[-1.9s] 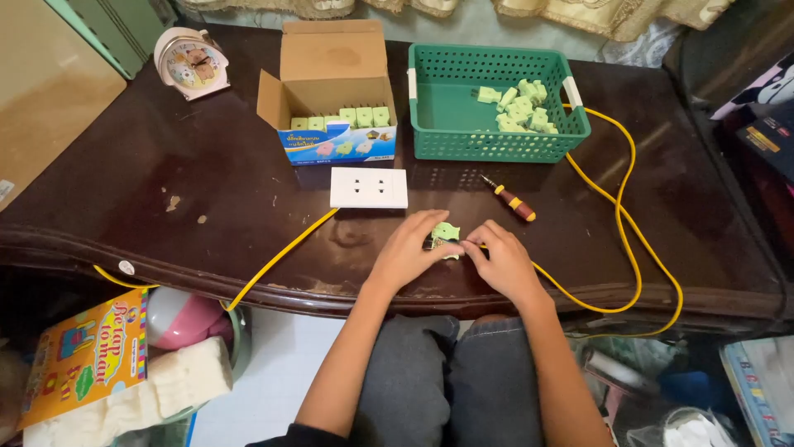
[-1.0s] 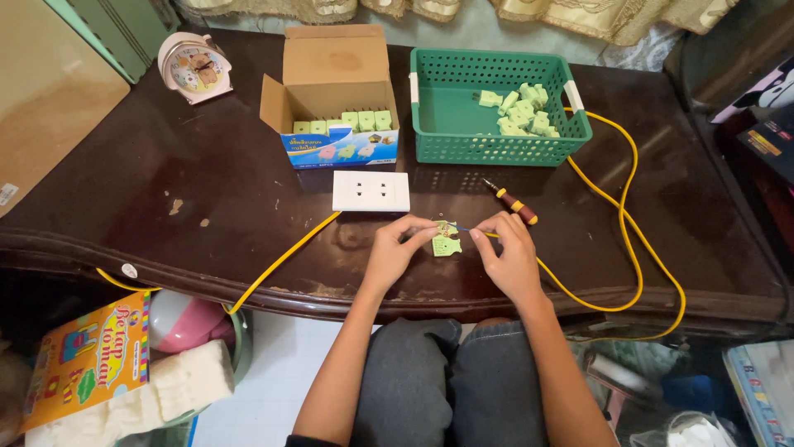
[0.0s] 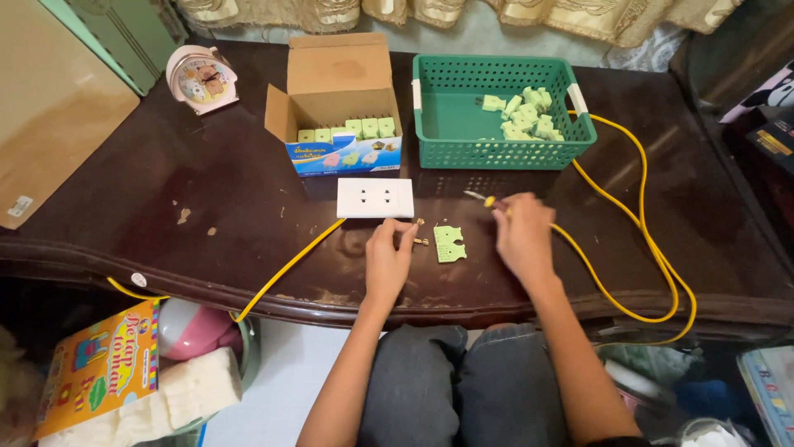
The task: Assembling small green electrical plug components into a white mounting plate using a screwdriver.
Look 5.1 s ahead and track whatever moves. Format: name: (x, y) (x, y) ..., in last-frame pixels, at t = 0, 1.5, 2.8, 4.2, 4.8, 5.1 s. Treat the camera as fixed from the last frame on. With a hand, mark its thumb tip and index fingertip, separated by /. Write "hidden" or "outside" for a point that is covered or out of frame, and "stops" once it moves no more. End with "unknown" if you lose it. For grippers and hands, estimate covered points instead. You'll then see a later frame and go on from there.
red and yellow screwdriver: (499, 205) (471, 238) stops
brass plug pin: (418, 222) (438, 219) stops
left hand: (415, 229)/(410, 234) (436, 230)/(434, 222) stops
right hand: (493, 213)/(503, 206) (460, 243)/(469, 229) (459, 236)/(464, 225) (462, 233)/(463, 226) (459, 242)/(471, 233) (457, 241)/(467, 229)

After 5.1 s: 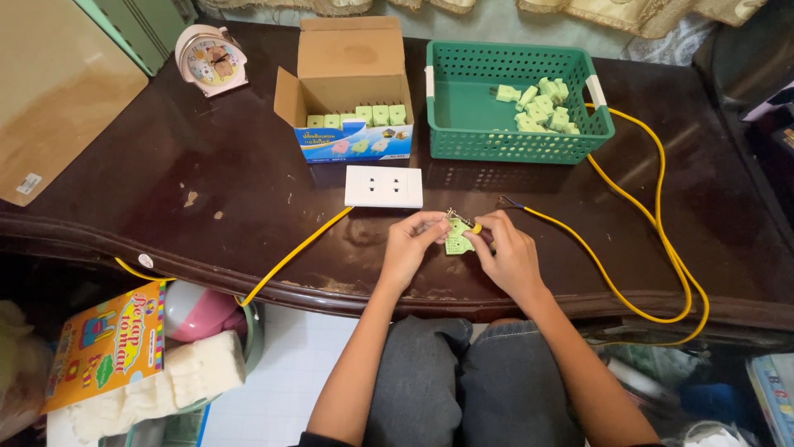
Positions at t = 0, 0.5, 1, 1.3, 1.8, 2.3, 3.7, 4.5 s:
brass plug pin: (449, 214) (447, 214) (451, 216) (447, 214) (450, 215) (448, 215) (452, 217) (452, 234)

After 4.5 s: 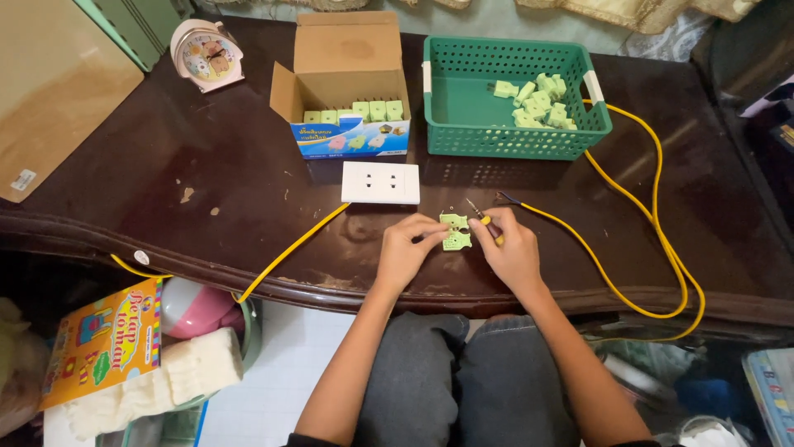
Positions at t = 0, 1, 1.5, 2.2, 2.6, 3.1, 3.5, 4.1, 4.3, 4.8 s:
brass plug pin: hidden hidden (425, 230) (444, 211) (442, 209) (444, 211) stops
left hand: (449, 235)/(451, 224) (438, 240)/(443, 244) (421, 229)/(417, 233) (437, 218)/(439, 208) (436, 216)/(437, 207) (438, 220)/(440, 211) (440, 223)/(442, 212) stops
right hand: (474, 226)/(487, 218) (464, 234)/(477, 220) (462, 234)/(472, 222) (465, 233)/(476, 223) (464, 234)/(475, 224) (464, 231)/(470, 221) (462, 237)/(474, 216) (466, 230)/(471, 220) (471, 223)/(468, 216) (465, 237)/(479, 225)

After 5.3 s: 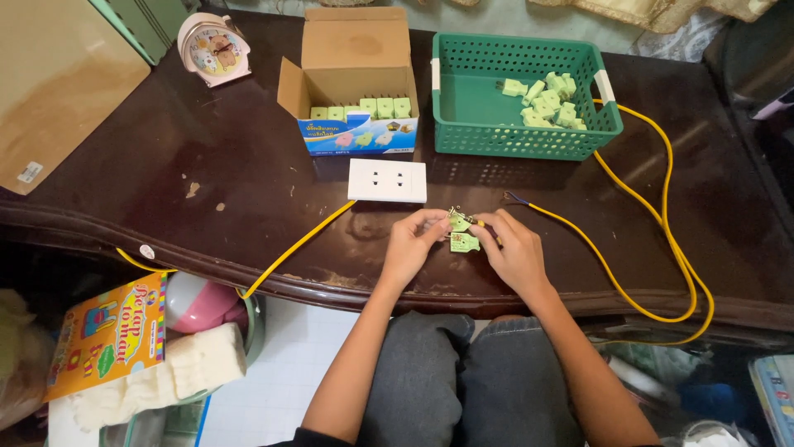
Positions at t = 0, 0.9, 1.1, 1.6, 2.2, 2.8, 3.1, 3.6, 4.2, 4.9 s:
red and yellow screwdriver: (485, 227) (484, 229) (483, 226) (485, 234) (482, 227) (485, 229) (485, 234) (486, 236) (490, 237) (508, 223)
brass plug pin: (452, 211) (450, 211) (448, 211) (453, 213) (451, 212) (452, 211) (454, 212) (452, 217) (455, 226) (452, 240)
left hand: (449, 223)/(451, 214) (447, 222)/(449, 214) (448, 223)/(449, 213) (450, 224)/(450, 215) (448, 224)/(450, 215) (449, 223)/(451, 215) (449, 225)/(451, 215) (451, 226)/(451, 218) (455, 231)/(456, 219) (445, 249)/(448, 255)
right hand: (470, 229)/(474, 220) (468, 232)/(476, 221) (470, 229)/(473, 219) (469, 237)/(481, 217) (473, 225)/(472, 218) (471, 229)/(476, 220) (465, 239)/(478, 214) (470, 236)/(481, 227) (471, 238)/(482, 228) (489, 223)/(509, 218)

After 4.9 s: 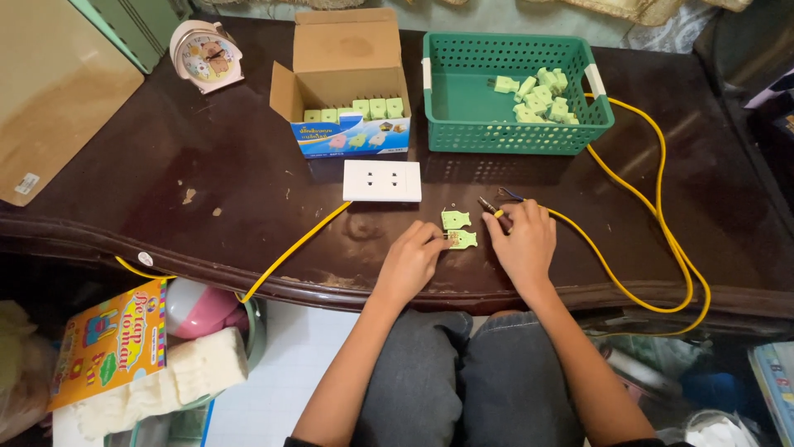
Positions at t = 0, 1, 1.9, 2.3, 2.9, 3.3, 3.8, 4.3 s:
red and yellow screwdriver: (502, 219) (515, 229) stops
green plug shell base half: (462, 240) (456, 240) (451, 236) (463, 231) (484, 215) (463, 202) (456, 218) (470, 213)
green plug shell cover half: (455, 220) (459, 229) (450, 233) (462, 227) (486, 211) (464, 198) (457, 215) (472, 211)
left hand: (441, 246)/(445, 252) (447, 248)/(442, 246) (457, 254)/(436, 206) (445, 221)/(447, 208) (455, 226)/(445, 214) (450, 230)/(440, 235) (449, 231)/(439, 232) (433, 235)/(429, 230)
right hand: (485, 219)/(504, 214) (458, 246)/(463, 231) (454, 248)/(450, 238) (462, 241)/(467, 235) (481, 219)/(486, 207) (466, 201)/(469, 194) (461, 211)/(462, 206) (479, 206)/(481, 203)

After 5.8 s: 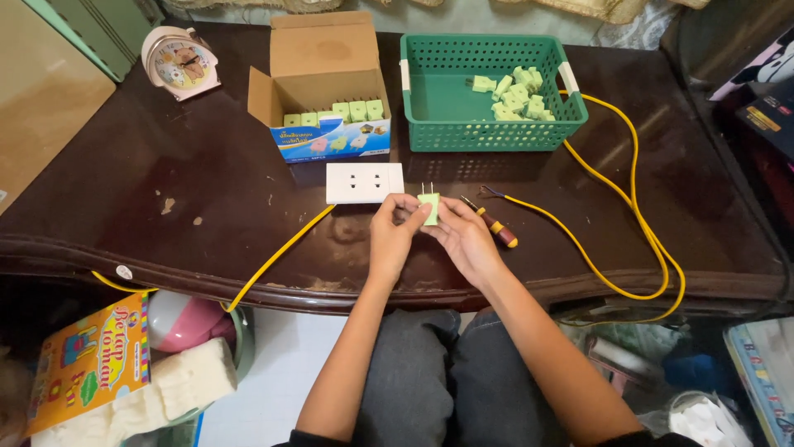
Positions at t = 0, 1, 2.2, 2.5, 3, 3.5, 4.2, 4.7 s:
red and yellow screwdriver: (491, 223) (491, 223) (491, 223) (491, 223) (491, 223) (481, 220) (440, 226) (440, 222)
green plug shell base half: (428, 209) (411, 190) (408, 196) (407, 198) (408, 200) stops
green plug shell cover half: (428, 207) (409, 189) (408, 194) (407, 195) (408, 199) stops
left hand: (429, 207)/(419, 205) (418, 200)/(408, 189) (408, 201)/(411, 196) (405, 202)/(410, 200) (402, 203)/(409, 199) (397, 206)/(406, 203) (400, 207)/(400, 203) (402, 212)/(400, 202)
right hand: (440, 204)/(431, 196) (420, 212)/(412, 192) (412, 198)/(414, 198) (411, 200)/(415, 193) (433, 190)/(449, 182) (472, 225)/(480, 215) (424, 231)/(432, 222) (427, 222)/(425, 221)

